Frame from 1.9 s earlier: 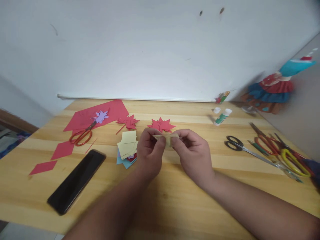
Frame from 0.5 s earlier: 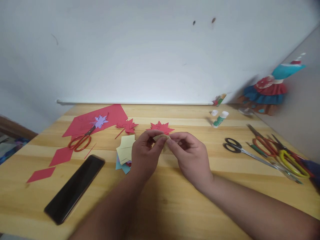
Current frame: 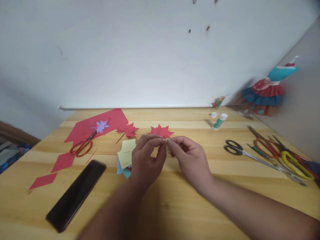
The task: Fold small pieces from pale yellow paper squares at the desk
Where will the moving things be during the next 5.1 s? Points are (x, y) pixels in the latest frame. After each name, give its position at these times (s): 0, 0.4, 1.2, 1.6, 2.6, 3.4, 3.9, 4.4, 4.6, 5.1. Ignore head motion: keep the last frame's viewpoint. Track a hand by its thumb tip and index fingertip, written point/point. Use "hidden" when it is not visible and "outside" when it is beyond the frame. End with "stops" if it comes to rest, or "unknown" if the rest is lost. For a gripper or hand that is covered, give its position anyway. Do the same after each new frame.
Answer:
left hand: (162, 144)/(165, 143) (164, 150)/(172, 142) (169, 144)/(166, 142) (166, 144)/(160, 138) (164, 147)/(166, 141) (165, 142)/(160, 140) (162, 143)/(162, 142) (163, 142)/(160, 144) (161, 142)/(159, 143) (160, 143)/(165, 142)
right hand: (167, 141)/(167, 144) (170, 138)/(170, 143) (171, 139)/(172, 145) (169, 140)/(170, 143) (172, 138)/(175, 139) (169, 140)/(172, 138) (163, 143)/(165, 148) (164, 144)/(163, 148) (165, 143)/(166, 144) (167, 140)/(165, 143)

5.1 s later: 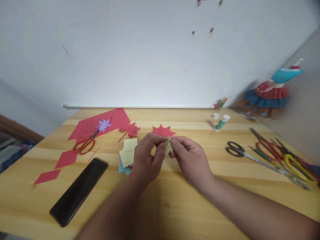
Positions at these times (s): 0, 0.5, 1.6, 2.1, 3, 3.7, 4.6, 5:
small folded pale yellow paper piece: (169, 146) (166, 149) (167, 150) (168, 148) (169, 145) (170, 149) (169, 150) (171, 152)
left hand: (162, 143)/(167, 141) (164, 144)/(160, 139) (159, 148)/(156, 144) (167, 152)/(166, 147) (163, 147)/(164, 145) (164, 147)/(168, 144) (163, 145)/(166, 146) (164, 150)/(171, 149)
right hand: (169, 140)/(167, 142) (168, 143)/(169, 143) (166, 150)/(168, 150) (171, 149)/(172, 150) (168, 148)/(169, 148) (168, 146)/(170, 147) (168, 147)/(169, 147) (171, 145)/(171, 145)

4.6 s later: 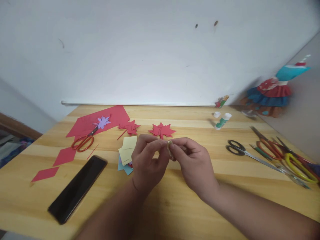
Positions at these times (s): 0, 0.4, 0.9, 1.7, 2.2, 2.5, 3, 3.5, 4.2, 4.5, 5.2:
left hand: (163, 143)/(167, 144) (164, 148)/(171, 147) (165, 145)/(169, 145) (164, 144)/(168, 145) (166, 144)/(171, 143) (170, 144)/(172, 146) (166, 143)/(168, 149) (167, 147)/(167, 153) (165, 146)/(166, 149) (165, 144)/(163, 145) (166, 146)/(166, 146)
right hand: (168, 145)/(169, 145) (171, 143)/(171, 143) (174, 140)/(174, 142) (172, 139)/(173, 141) (175, 137)/(174, 141) (175, 136)/(174, 139) (173, 140)/(175, 139) (171, 142)/(176, 141) (174, 139)/(178, 136) (173, 143)/(178, 138) (174, 141)/(181, 136)

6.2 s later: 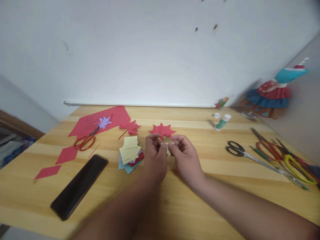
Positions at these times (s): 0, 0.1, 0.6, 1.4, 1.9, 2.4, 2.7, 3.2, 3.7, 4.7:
small folded pale yellow paper piece: (167, 148) (168, 147) (169, 146) (176, 138) (180, 135) (179, 138) (179, 137) (177, 138) hidden hidden
pale yellow paper square: (130, 142) (130, 142) (130, 142) (130, 142) (130, 142) (130, 142) (130, 142) (130, 142) (142, 141) (171, 139)
left hand: (165, 144)/(159, 138) (165, 144)/(159, 138) (165, 145)/(161, 139) (180, 158)/(182, 151) (188, 163)/(189, 154) (195, 169)/(192, 155) (196, 170)/(192, 153) (194, 168)/(190, 152) (142, 142)/(134, 138) (167, 140)/(167, 141)
right hand: (167, 142)/(171, 140) (168, 142)/(170, 139) (171, 145)/(172, 139) (182, 139)/(182, 137) (182, 129)/(182, 127) (182, 136)/(178, 130) (185, 140)/(179, 133) (178, 132)/(181, 137) (172, 134)/(179, 142) (190, 126)/(187, 123)

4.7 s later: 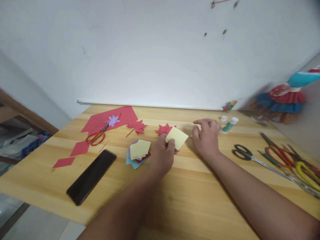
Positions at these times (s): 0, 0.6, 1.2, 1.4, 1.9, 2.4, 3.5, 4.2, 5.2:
left hand: (173, 140)/(173, 140) (172, 142)/(169, 138) (168, 138)/(168, 136) (168, 140)/(170, 138) (170, 144)/(164, 129) (173, 146)/(170, 131) (169, 139)/(170, 138) (172, 142)/(171, 134) (173, 137)/(169, 139)
right hand: (196, 127)/(193, 124) (177, 135)/(176, 136) (174, 139)/(175, 138) (176, 139)/(177, 138) (182, 137)/(182, 138) (177, 137)/(178, 134) (177, 136)/(176, 138) (178, 141)/(177, 143) (175, 137)/(177, 140)

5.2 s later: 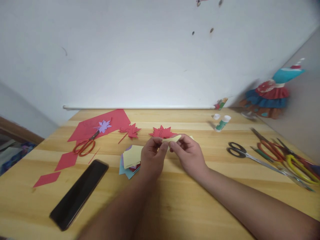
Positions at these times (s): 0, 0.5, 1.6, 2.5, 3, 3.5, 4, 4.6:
right hand: (169, 142)/(172, 144) (169, 144)/(171, 142) (169, 143)/(171, 140) (173, 141)/(173, 143) (175, 140)/(175, 148) (168, 143)/(172, 150) (161, 149)/(171, 155) (162, 154)/(171, 157)

